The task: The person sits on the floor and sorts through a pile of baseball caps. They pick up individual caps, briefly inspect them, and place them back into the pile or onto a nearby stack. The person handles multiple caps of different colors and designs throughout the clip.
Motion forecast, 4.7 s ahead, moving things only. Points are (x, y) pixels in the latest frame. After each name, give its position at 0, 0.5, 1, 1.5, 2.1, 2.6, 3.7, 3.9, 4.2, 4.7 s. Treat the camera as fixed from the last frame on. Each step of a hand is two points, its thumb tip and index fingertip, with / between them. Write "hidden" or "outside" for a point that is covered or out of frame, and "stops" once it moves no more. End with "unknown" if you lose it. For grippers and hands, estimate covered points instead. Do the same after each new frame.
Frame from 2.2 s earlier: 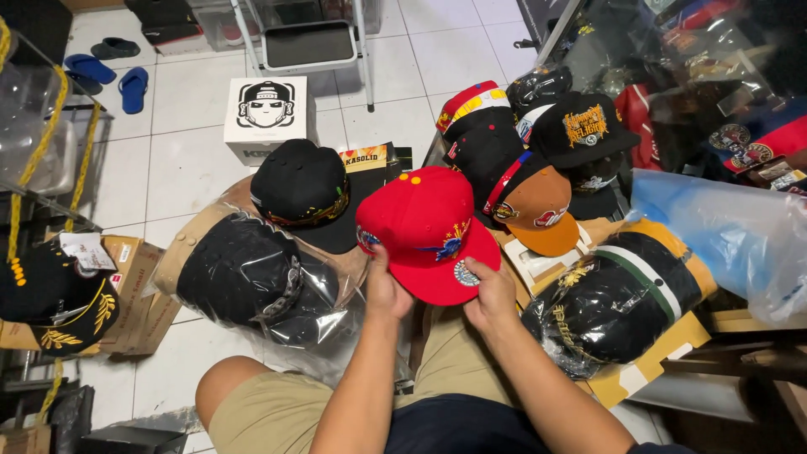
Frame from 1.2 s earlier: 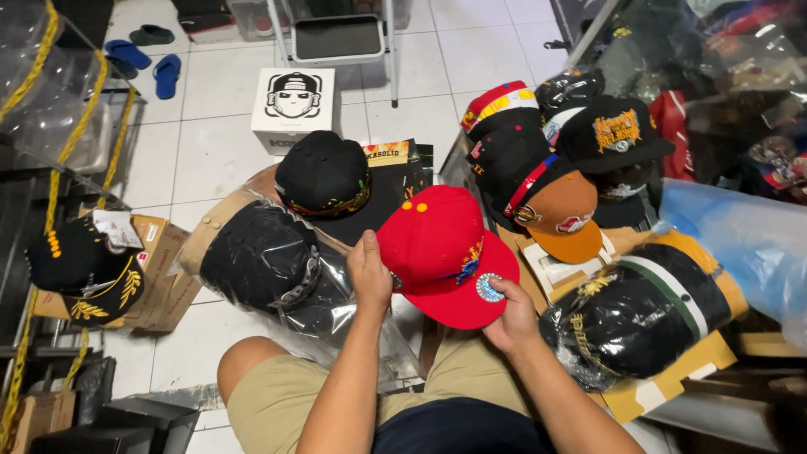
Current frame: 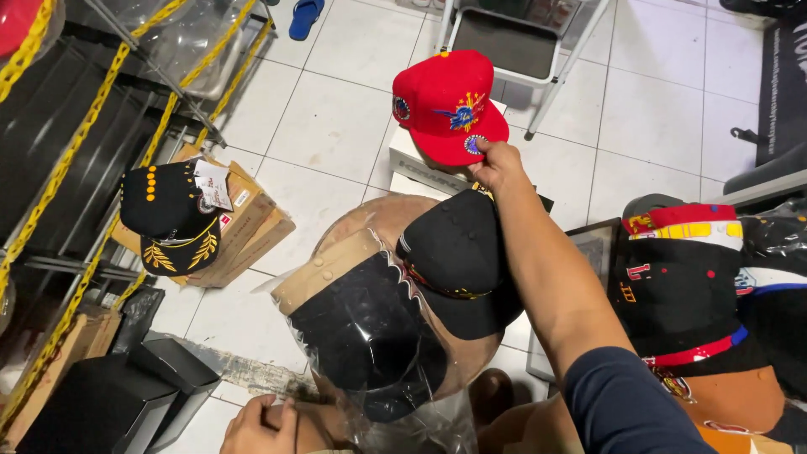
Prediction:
red cap with blue and yellow embroidery: (448, 106) (448, 121) (450, 122) (453, 130) stops
orange-brown cap with white lettering: (725, 404) (725, 404) (725, 404) (725, 404) (725, 404) (734, 429) outside stops
left hand: (290, 412)/(270, 405) (292, 408)/(272, 406) (294, 405)/(273, 403) (295, 397)/(274, 398) (298, 395)/(286, 390) (288, 393)/(279, 391) (291, 397)/(282, 397) (292, 400)/(283, 397) (289, 398)/(280, 395) (294, 402)/(284, 400)
right hand: (482, 142)/(480, 140) (465, 171)/(485, 183) (483, 163)/(503, 170) (561, 301)/(569, 288) outside/(595, 437) outside (747, 446)/(752, 426) (692, 401)/(701, 375) (757, 421)/(764, 417) (707, 402)/(693, 374)

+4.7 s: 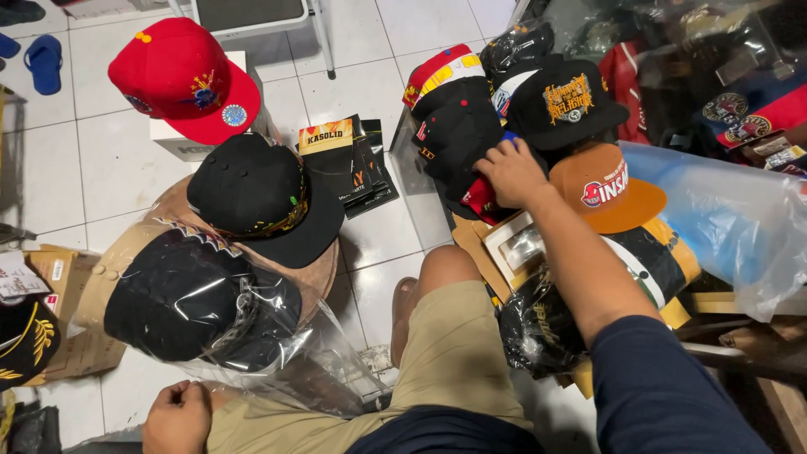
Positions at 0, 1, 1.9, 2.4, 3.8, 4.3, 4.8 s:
black cap with yellow SALAKOT MO text: hidden hidden (537, 164) (529, 127) (404, 254) (390, 245) (432, 353)
black cap with red gothic lettering: hidden hidden hidden (513, 188) (527, 191) (592, 146) (429, 266)
left hand: (192, 389)/(188, 395) (190, 390)/(186, 395) (160, 419)/(150, 414) (310, 351)/(288, 323) (363, 285)/(385, 261) (372, 298)/(385, 265) (339, 290)/(391, 253)
right hand: (499, 183)/(483, 169) (472, 194)/(458, 165) (551, 158)/(552, 152) (561, 133)/(564, 121) (532, 202)/(528, 172) (611, 182)/(619, 148) (451, 280)/(441, 229)

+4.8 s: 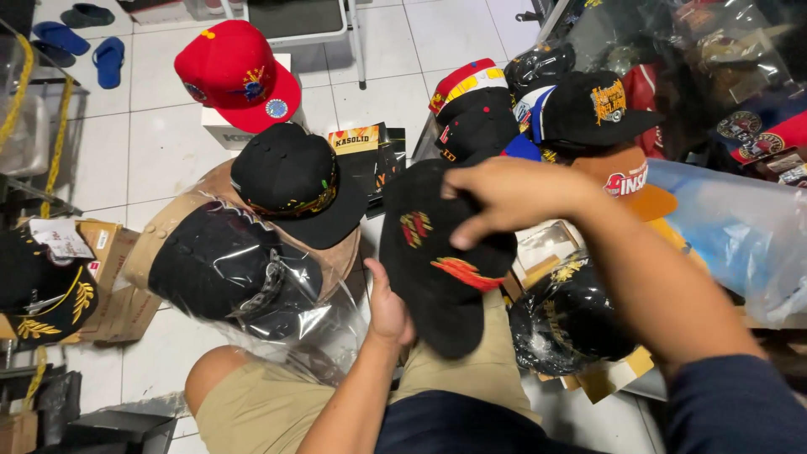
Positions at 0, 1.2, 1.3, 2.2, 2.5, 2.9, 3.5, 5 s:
black cap with red gothic lettering: (448, 240) (402, 256) (403, 259) (498, 236) (474, 219) (440, 202) (440, 197) hidden
black cap with orange graphic lettering: (598, 108) (598, 108) (598, 108) (598, 108) (598, 108) (614, 110) (670, 79) (412, 261)
left hand: (365, 255)/(414, 229) (315, 257)/(336, 236) (313, 259)/(338, 236) (411, 241)/(390, 225) (468, 260)/(453, 232) (436, 244)/(428, 216) (433, 234)/(425, 213) (353, 276)/(381, 259)
right hand: (467, 246)/(461, 206) (450, 288)/(440, 265) (445, 297)/(434, 271) (542, 268)/(549, 253) (523, 247)/(527, 224) (653, 120)/(661, 131) (681, 148)/(691, 140) (444, 291)/(444, 276)

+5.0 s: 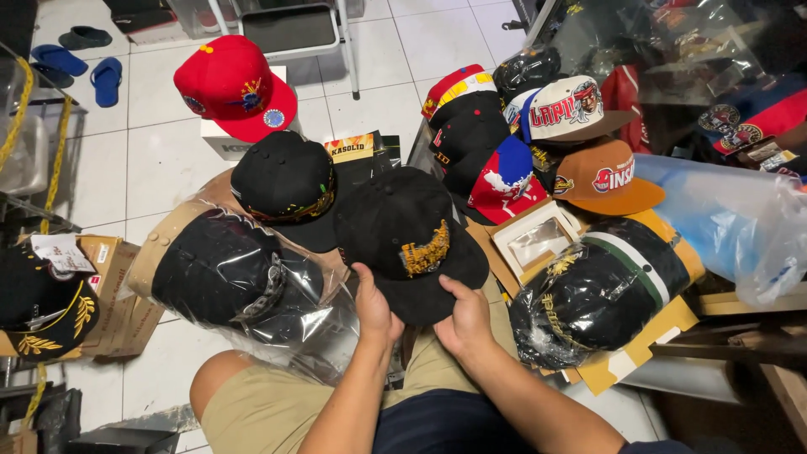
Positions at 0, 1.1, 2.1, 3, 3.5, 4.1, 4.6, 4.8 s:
black cap with orange graphic lettering: (411, 242) (494, 232) (543, 230) stops
black cap with white, blue and red BNK logo: (467, 173) (467, 173) (467, 173) (471, 156) (477, 157) (496, 129) (457, 161) (421, 206)
left hand: (354, 260)/(381, 244) (457, 288)/(444, 273) (452, 294)/(451, 278) (447, 293)/(446, 278) (445, 294)/(445, 278) (444, 292)/(446, 278) (457, 263)/(409, 207) (433, 260)/(420, 239)
right hand: (443, 272)/(442, 260) (530, 260)/(536, 251) (542, 179)/(548, 156) (481, 173)/(483, 135) (501, 172)/(499, 152) (531, 153)/(538, 135) (498, 193)/(503, 160) (447, 201)/(449, 154)

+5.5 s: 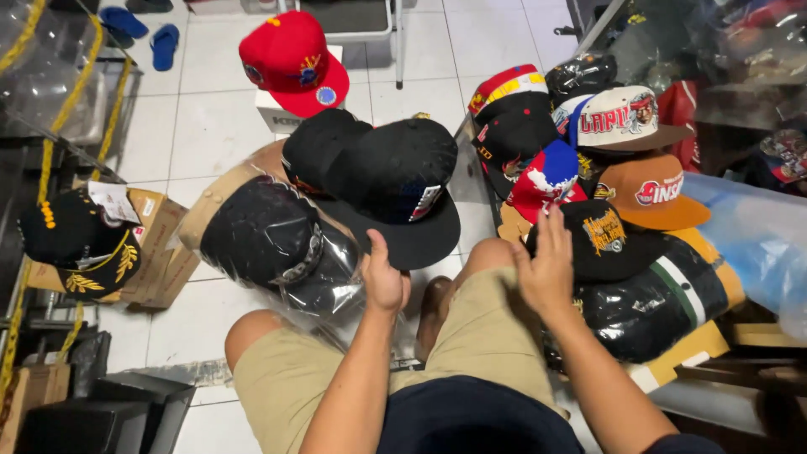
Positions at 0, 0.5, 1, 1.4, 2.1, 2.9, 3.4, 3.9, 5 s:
black cap with white, blue and red BNK logo: (397, 189) (396, 220) (412, 224) (444, 244) (467, 261) (505, 216) (641, 115) (639, 124) (483, 198)
white LAPU cap with brown brim: (620, 120) (620, 120) (620, 120) (620, 120) (620, 120) (620, 120) (620, 120) (620, 120) (408, 208)
left hand: (368, 236)/(392, 217) (354, 254)/(392, 239) (383, 263)/(411, 244) (458, 286)/(447, 264) (444, 283)/(451, 275) (483, 267)/(481, 249) (493, 304)/(494, 275) (492, 300)/(494, 275) (480, 233)/(476, 219)
right hand: (510, 254)/(535, 221) (447, 278)/(457, 240) (449, 313)/(444, 259) (469, 276)/(467, 271) (501, 257)/(491, 253) (546, 241)/(545, 232) (690, 128)/(690, 131) (688, 145)/(687, 151) (569, 161)/(566, 160)

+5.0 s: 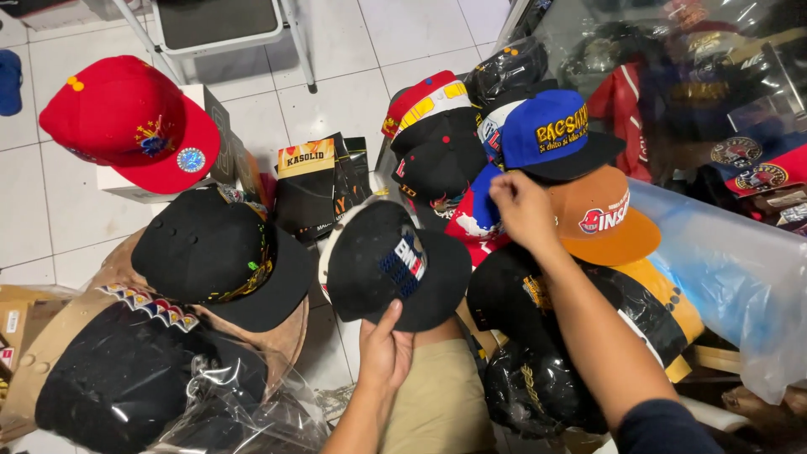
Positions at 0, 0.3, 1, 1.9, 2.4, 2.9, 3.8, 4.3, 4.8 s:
black cap with white, blue and red BNK logo: (395, 265) (427, 311) (431, 320) (405, 387) (355, 412) (343, 408) (393, 292) (400, 278) (359, 276)
white LAPU cap with brown brim: (328, 259) (380, 281) (418, 267) (423, 300) (369, 316) (357, 314) (372, 223) (373, 224) (324, 226)
black cap with red and white flame emblem: (441, 177) (440, 182) (451, 176) (419, 181) (199, 284) (196, 276) (204, 276) stops
left hand: (397, 307)/(395, 283) (418, 345)/(413, 326) (420, 355)/(416, 328) (365, 400)/(369, 361) (317, 426)/(321, 388) (311, 417)/(318, 378) (363, 333)/(346, 299) (367, 316)/(371, 290) (292, 303)/(341, 274)
right hand: (491, 196)/(489, 191) (464, 199)/(470, 187) (466, 191)/(467, 171) (431, 174)/(421, 162) (195, 295)/(186, 296) (223, 309)/(156, 268) (444, 327)/(447, 305) (444, 302)/(456, 294) (469, 232)/(463, 238)

